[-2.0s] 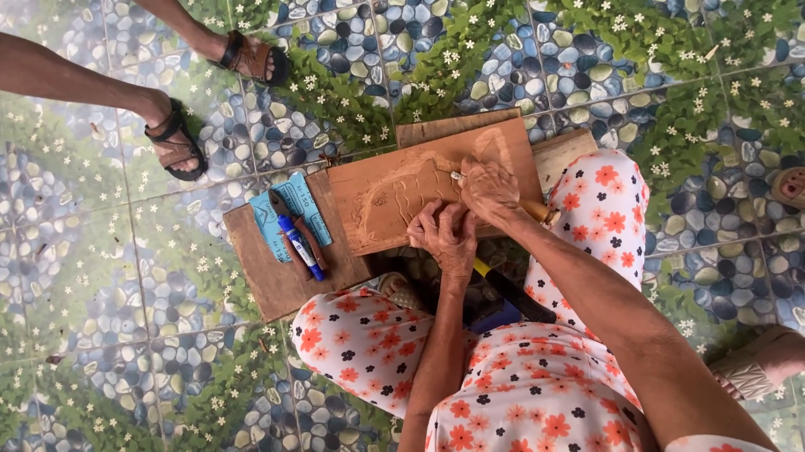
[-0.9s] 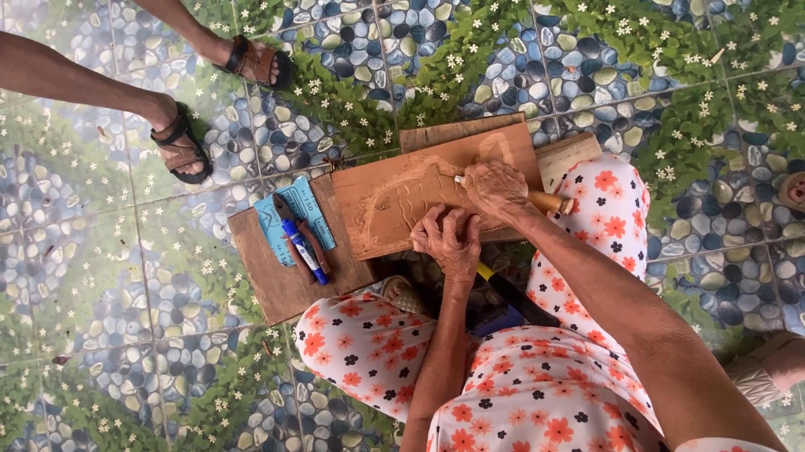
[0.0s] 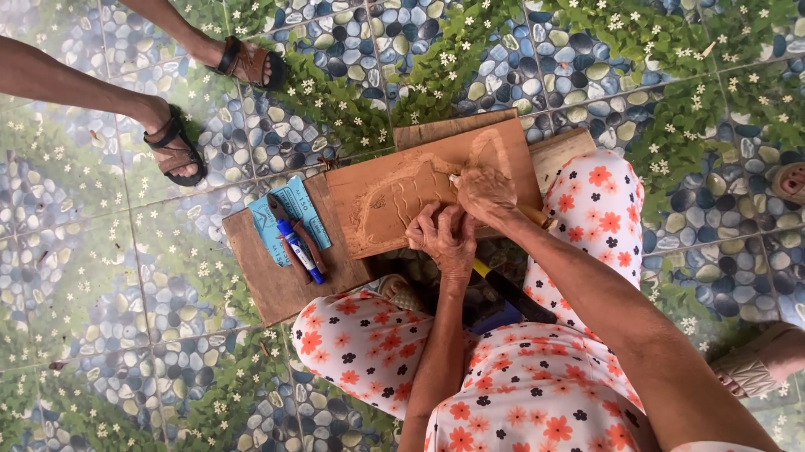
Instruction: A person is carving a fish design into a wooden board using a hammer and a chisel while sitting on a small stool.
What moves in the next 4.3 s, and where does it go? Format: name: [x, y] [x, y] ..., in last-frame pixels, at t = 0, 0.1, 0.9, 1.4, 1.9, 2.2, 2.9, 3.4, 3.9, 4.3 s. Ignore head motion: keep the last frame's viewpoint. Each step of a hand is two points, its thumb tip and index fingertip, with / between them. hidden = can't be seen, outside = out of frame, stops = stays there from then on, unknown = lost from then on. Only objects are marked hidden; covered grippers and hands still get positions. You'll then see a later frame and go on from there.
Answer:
right hand: [464, 182]/[467, 182] [465, 182]/[468, 183] [465, 192]/[468, 195] [462, 183]/[471, 179] [463, 193]/[469, 193] [472, 178]/[476, 180] [467, 180]/[468, 175] [465, 182]/[465, 177] [469, 202]/[465, 181] [469, 188]/[467, 180]

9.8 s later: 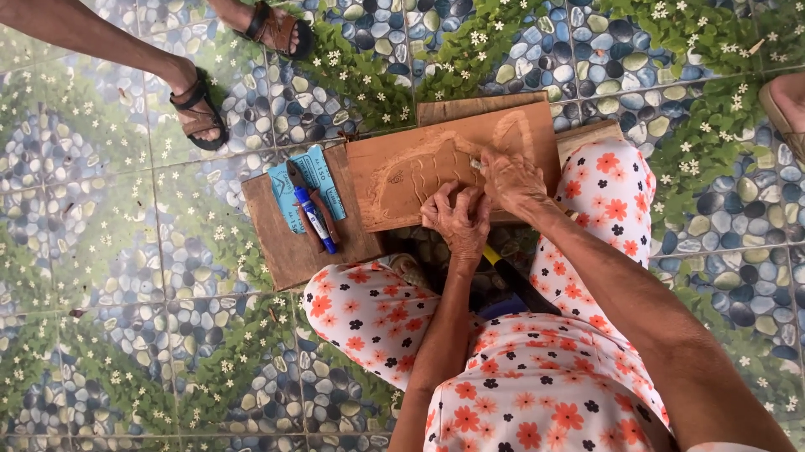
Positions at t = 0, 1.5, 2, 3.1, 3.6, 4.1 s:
right hand: [486, 186]/[482, 170] [483, 168]/[483, 159] [478, 182]/[485, 176] [487, 185]/[485, 165] [484, 174]/[487, 158] [481, 187]/[496, 172]

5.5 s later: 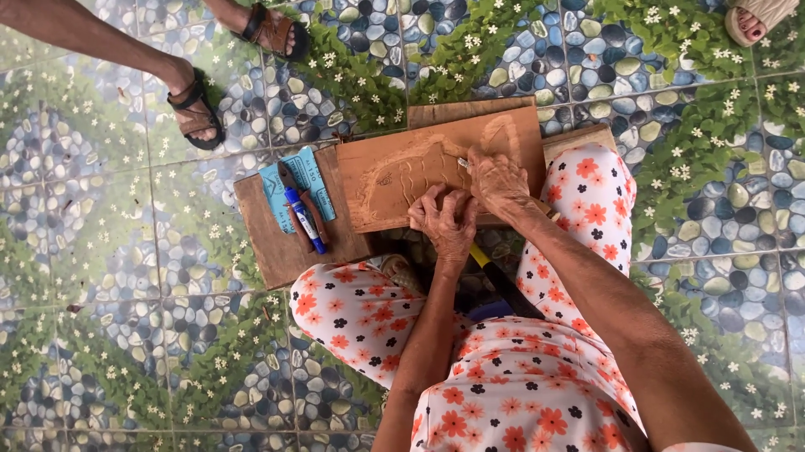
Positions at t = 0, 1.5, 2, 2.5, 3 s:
left hand: [476, 196]/[462, 197] [471, 216]/[462, 199] [468, 207]/[400, 187] stops

